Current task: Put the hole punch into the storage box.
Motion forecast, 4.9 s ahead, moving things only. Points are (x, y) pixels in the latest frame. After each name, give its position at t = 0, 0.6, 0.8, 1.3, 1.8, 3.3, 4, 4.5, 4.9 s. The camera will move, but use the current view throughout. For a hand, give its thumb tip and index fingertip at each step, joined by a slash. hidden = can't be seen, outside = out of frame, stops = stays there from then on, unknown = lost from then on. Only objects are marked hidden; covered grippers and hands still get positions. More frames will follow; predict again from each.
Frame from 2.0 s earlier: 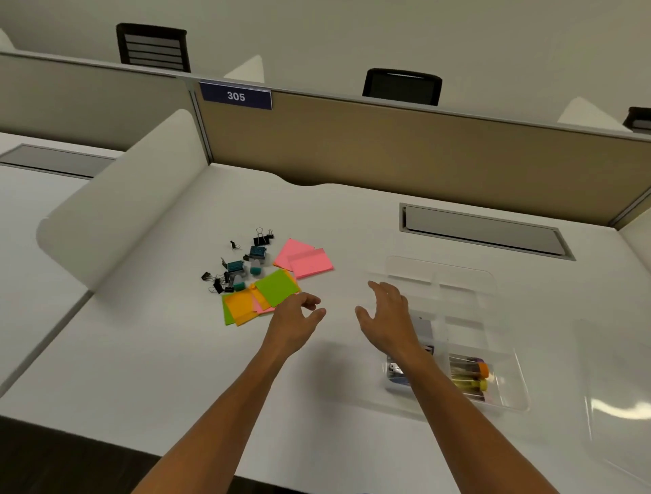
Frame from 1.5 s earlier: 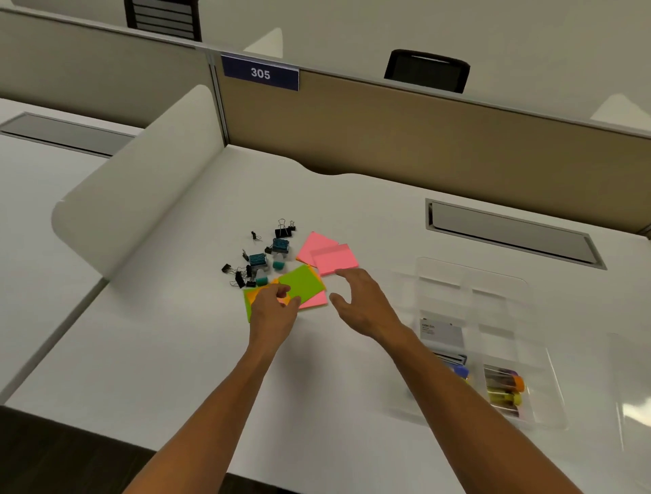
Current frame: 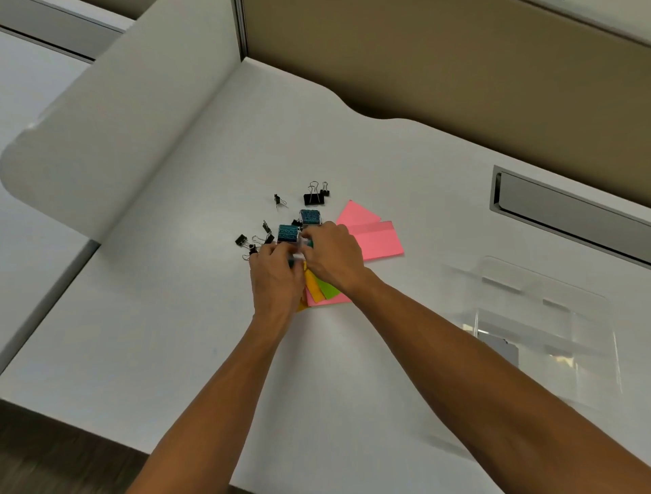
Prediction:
teal and silver hole punch: (289, 237) (300, 243) (311, 242) (362, 271) (428, 306) (550, 341) (563, 366) (539, 359) (546, 364)
teal and silver hole punch: (310, 219) (335, 227) (360, 236) (436, 276) (511, 328) (559, 374) (573, 395) stops
left hand: (297, 257)/(294, 250) (306, 260)/(285, 236) (316, 265)/(283, 235) (394, 304)/(366, 257) (470, 343)/(439, 300) (572, 350)/(548, 342) (591, 373)/(563, 348) (589, 375)/(569, 352) (570, 379)/(554, 356)
right hand: (306, 243)/(305, 234) (335, 250)/(330, 235) (357, 260)/(354, 246) (425, 301)/(426, 287) (513, 344)/(519, 336) (566, 388)/(564, 362) (586, 383)/(585, 363) (574, 391)/(563, 370) (576, 384)/(553, 355)

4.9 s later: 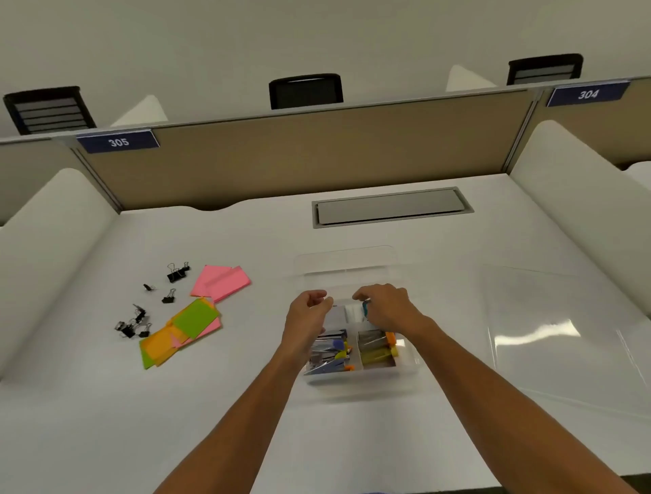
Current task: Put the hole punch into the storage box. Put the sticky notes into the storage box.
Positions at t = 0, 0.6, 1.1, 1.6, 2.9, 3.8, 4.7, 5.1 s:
orange-topped sticky notes: (160, 345) (160, 345) (160, 345) (160, 345) (159, 346) (139, 341) (277, 282) (307, 261)
green-topped sticky notes: (194, 318) (194, 318) (194, 318) (194, 318) (198, 325) (210, 319) (337, 281) (361, 276)
left hand: (327, 297)/(323, 290) (265, 323)/(263, 315) (197, 344)/(197, 337) (153, 354)/(134, 354) (167, 350)/(150, 337) (127, 343)/(115, 335) (255, 271)/(255, 262) (288, 251)/(289, 244)
right hand: (372, 306)/(354, 295) (294, 319)/(281, 313) (239, 337)/(226, 324) (203, 334)/(208, 307) (191, 335)/(184, 306) (201, 314)/(201, 309) (333, 273)/(337, 268) (359, 266)/(363, 260)

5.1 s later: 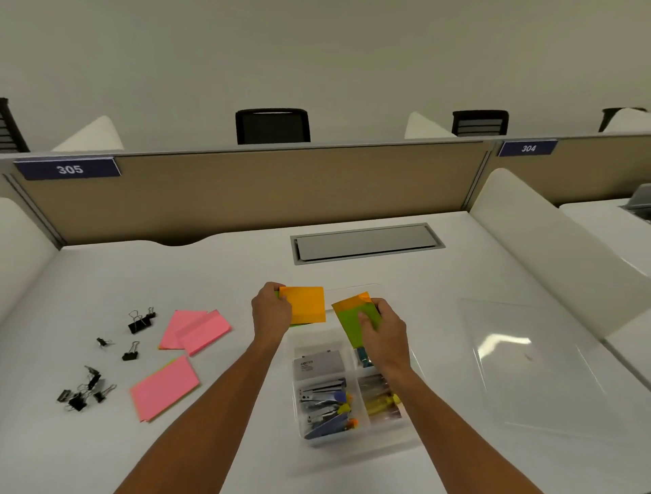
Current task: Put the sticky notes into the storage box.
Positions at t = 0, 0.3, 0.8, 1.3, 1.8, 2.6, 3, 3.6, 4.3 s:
orange-topped sticky notes: (303, 305) (312, 309) (321, 320) (305, 325) (305, 325) (305, 325) (305, 325) (305, 325) hidden
green-topped sticky notes: (357, 318) (360, 314) (355, 305) (316, 302) (304, 322) (317, 321) stops
pink sticky notes with yellow underside: (165, 388) (165, 388) (165, 388) (165, 388) (165, 388) (165, 388) (165, 388) (175, 379) (177, 379)
left hand: (281, 294)/(281, 286) (292, 300)/(294, 292) (303, 317)/(303, 296) (281, 317)/(281, 301) (231, 340)/(234, 323) (156, 402)/(147, 379) (143, 407)/(122, 385) (170, 399)/(152, 370) (167, 403)/(151, 365)
right hand: (361, 310)/(364, 303) (365, 307)/(366, 301) (360, 297)/(361, 289) (324, 303)/(316, 282) (315, 315)/(306, 308) (259, 317)/(250, 306) (210, 350)/(203, 331) (209, 345)/(196, 321) (206, 342)/(190, 315)

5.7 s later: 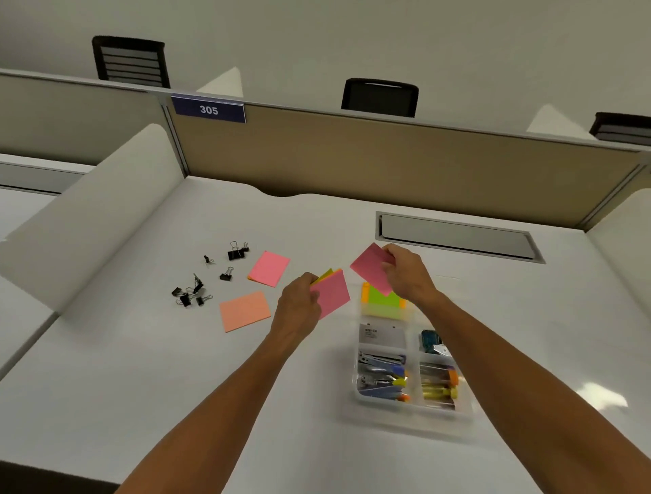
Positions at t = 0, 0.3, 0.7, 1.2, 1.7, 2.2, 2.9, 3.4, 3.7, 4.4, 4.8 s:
pink sticky notes with yellow underside: (331, 292) (363, 285) (393, 286) (397, 296) (386, 303) (386, 303) hidden hidden hidden hidden hidden
pink sticky notes: (373, 268) (402, 275) (427, 275) (438, 278) (407, 279) (384, 292) (384, 299) stops
pink sticky notes: (269, 269) (269, 269) (269, 269) (269, 269) (269, 269) (269, 269) (269, 269) (269, 269) (269, 269) (267, 269) (278, 282)
left hand: (314, 290)/(318, 284) (346, 281)/(351, 276) (382, 284)/(386, 272) (378, 285)/(389, 281) (372, 295)/(373, 271) (333, 314)/(328, 290) (289, 325)/(284, 298) (251, 328)/(245, 299) (249, 325)/(237, 290) (247, 326)/(236, 289) (242, 326)/(236, 303)
right hand: (389, 266)/(379, 260) (419, 273)/(411, 264) (439, 273)/(436, 263) (449, 275)/(446, 265) (426, 277)/(412, 265) (399, 281)/(381, 270) (364, 269)/(360, 250) (289, 281)/(294, 261) (264, 290)/(286, 258) (255, 285)/(282, 242) (266, 290)/(294, 272)

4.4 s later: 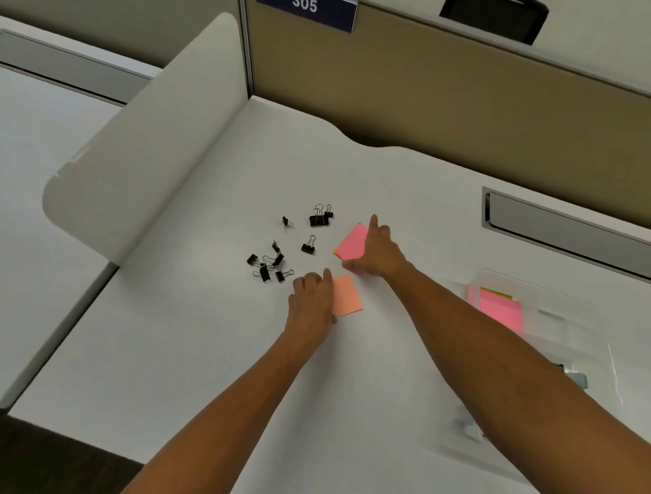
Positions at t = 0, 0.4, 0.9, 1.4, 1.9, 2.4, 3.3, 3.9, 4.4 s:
pink sticky notes: (353, 244) (366, 265) (403, 274) (542, 281) (615, 316) (581, 321) (497, 306) (493, 311) (493, 311)
peach sticky notes: (344, 295) (342, 296) (371, 304) (486, 298) (524, 297) (513, 317) (501, 333) hidden hidden
left hand: (332, 316)/(322, 269) (329, 317)/(322, 288) (373, 305)/(353, 286) (469, 281)/(464, 270) (502, 282)/(515, 278) (490, 298)/(511, 284) (466, 333)/(491, 295) (463, 326)/(446, 289) (392, 308)/(373, 278)
right hand: (342, 266)/(377, 216) (356, 275)/(389, 257) (432, 278)/(429, 277) (567, 308)/(566, 300) (643, 342)/(635, 337) (617, 343)/(603, 339) (529, 323)/(525, 312) (515, 304)/(516, 293) (444, 293)/(438, 283)

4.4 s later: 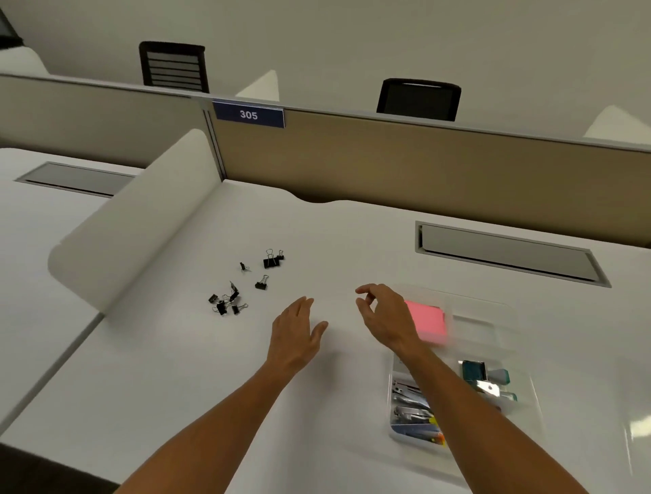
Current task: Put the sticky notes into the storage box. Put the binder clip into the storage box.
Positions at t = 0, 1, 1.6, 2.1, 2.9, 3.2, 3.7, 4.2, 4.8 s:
bunch of small black binder clips: (226, 301) (226, 301) (233, 301) (237, 299) (230, 308) (202, 307) (248, 317) (350, 315) (463, 325)
bunch of larger black binder clips: (273, 261) (273, 261) (273, 261) (270, 275) (287, 289) (311, 288) (342, 297) (410, 323) (488, 341)
single black binder clip: (261, 284) (261, 284) (261, 284) (262, 286) (268, 304) stops
left hand: (321, 320)/(308, 299) (240, 307)/(207, 290) (248, 302)/(227, 280) (244, 301)/(232, 298) (237, 300)/(222, 318) (209, 286)/(204, 312) (231, 286)/(241, 303) (341, 287)/(357, 303) (461, 288)/(472, 311)
right hand: (359, 300)/(355, 293) (271, 323)/(276, 294) (246, 294)/(272, 248) (253, 286)/(261, 279) (272, 286)/(279, 296) (293, 280)/(299, 293) (322, 294)/(323, 292) (394, 315)/(396, 309) (504, 325)/(488, 324)

